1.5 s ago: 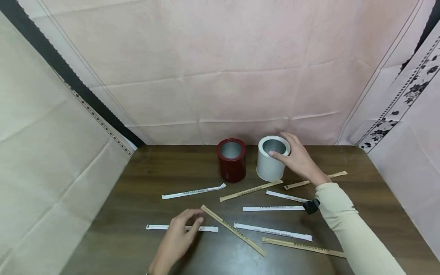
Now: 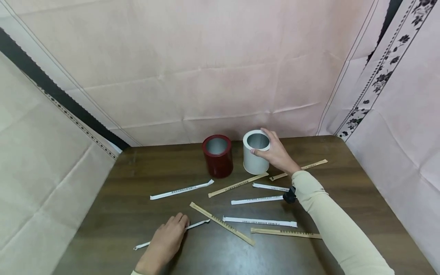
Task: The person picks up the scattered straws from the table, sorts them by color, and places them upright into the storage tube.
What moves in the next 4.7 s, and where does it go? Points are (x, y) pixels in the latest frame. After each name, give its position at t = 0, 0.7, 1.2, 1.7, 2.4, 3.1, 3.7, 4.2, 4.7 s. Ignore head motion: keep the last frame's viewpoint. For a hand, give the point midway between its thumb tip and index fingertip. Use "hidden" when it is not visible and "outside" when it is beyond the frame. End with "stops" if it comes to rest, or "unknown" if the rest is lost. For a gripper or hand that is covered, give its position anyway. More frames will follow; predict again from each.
white paper-wrapped straw: (172, 234) (209, 180) (221, 135) (243, 124) (250, 140) stops
white paper-wrapped straw: (182, 190) (182, 190) (182, 190) (182, 190) (182, 190) (184, 193) (189, 190) (193, 178) (219, 134)
left hand: (186, 230) (214, 164) (225, 117) (239, 109) (209, 140) (192, 188) (192, 190) (200, 173) (218, 121)

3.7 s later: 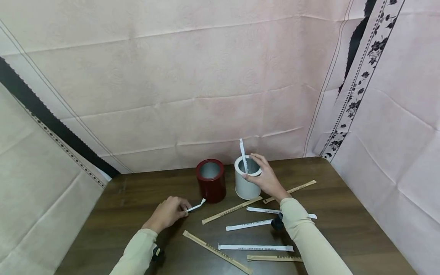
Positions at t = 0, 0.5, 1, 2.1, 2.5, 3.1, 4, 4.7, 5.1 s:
white paper-wrapped straw: (186, 211) (190, 199) (215, 154) (240, 149) (248, 163) (249, 169) stops
white paper-wrapped straw: (256, 247) (256, 247) (256, 247) (256, 247) (256, 247) (256, 247) (257, 248) (256, 243) (252, 221)
left hand: (188, 212) (197, 193) (214, 142) (238, 143) (245, 162) (226, 181) (256, 243) (253, 245) (249, 223)

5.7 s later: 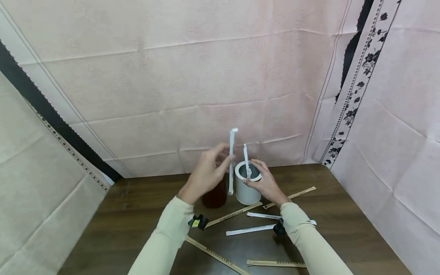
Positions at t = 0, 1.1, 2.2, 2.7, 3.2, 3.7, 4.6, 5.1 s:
white paper-wrapped straw: (232, 161) (255, 174) stops
white paper-wrapped straw: (254, 229) (254, 229) (259, 225) (258, 230) (248, 220) (242, 195) (229, 148) (236, 167)
left hand: (234, 155) (252, 162) (258, 222) (255, 233) (240, 225) unknown

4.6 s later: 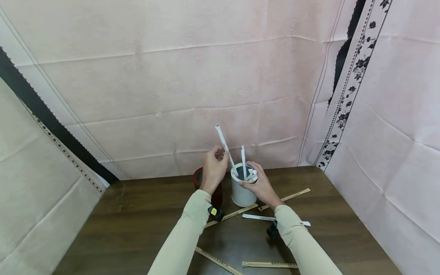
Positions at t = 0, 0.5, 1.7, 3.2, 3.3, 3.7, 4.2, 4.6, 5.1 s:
white paper-wrapped straw: (226, 150) (232, 168) (232, 168) (232, 168) (232, 168) (232, 168) (232, 168) hidden hidden
white paper-wrapped straw: (273, 219) (273, 219) hidden hidden (227, 167) (226, 149) (230, 181) (233, 174) (229, 160)
left hand: (226, 152) (224, 169) (266, 228) unknown

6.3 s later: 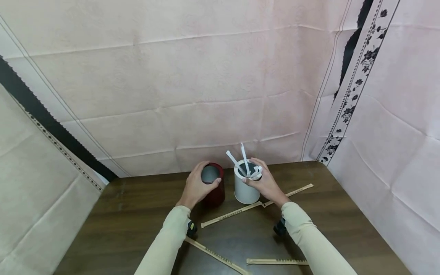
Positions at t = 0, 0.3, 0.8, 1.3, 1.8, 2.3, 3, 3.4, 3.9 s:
brown paper-wrapped straw: (289, 262) (289, 262) (289, 262) (288, 261) (265, 243) (233, 195) (205, 157) (206, 175) (204, 174)
dark red storage tube: (212, 185) (210, 188) (207, 193) (205, 194) stops
left hand: (214, 170) (212, 173) (208, 178) (206, 180) stops
right hand: (245, 170) (247, 167) (265, 180) (265, 258) (260, 243) (227, 184) (206, 146) (210, 168) (222, 196)

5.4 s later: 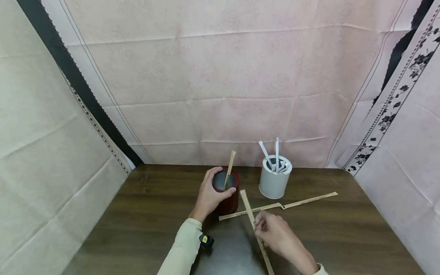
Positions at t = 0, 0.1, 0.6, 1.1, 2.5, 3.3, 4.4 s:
brown paper-wrapped straw: (257, 232) (259, 220) (238, 162) (214, 187) (220, 188) stops
brown paper-wrapped straw: (250, 211) (250, 211) (250, 211) (250, 211) (251, 218) hidden (238, 179)
right hand: (254, 229) (256, 215) (237, 163) (214, 186) (252, 220) unknown

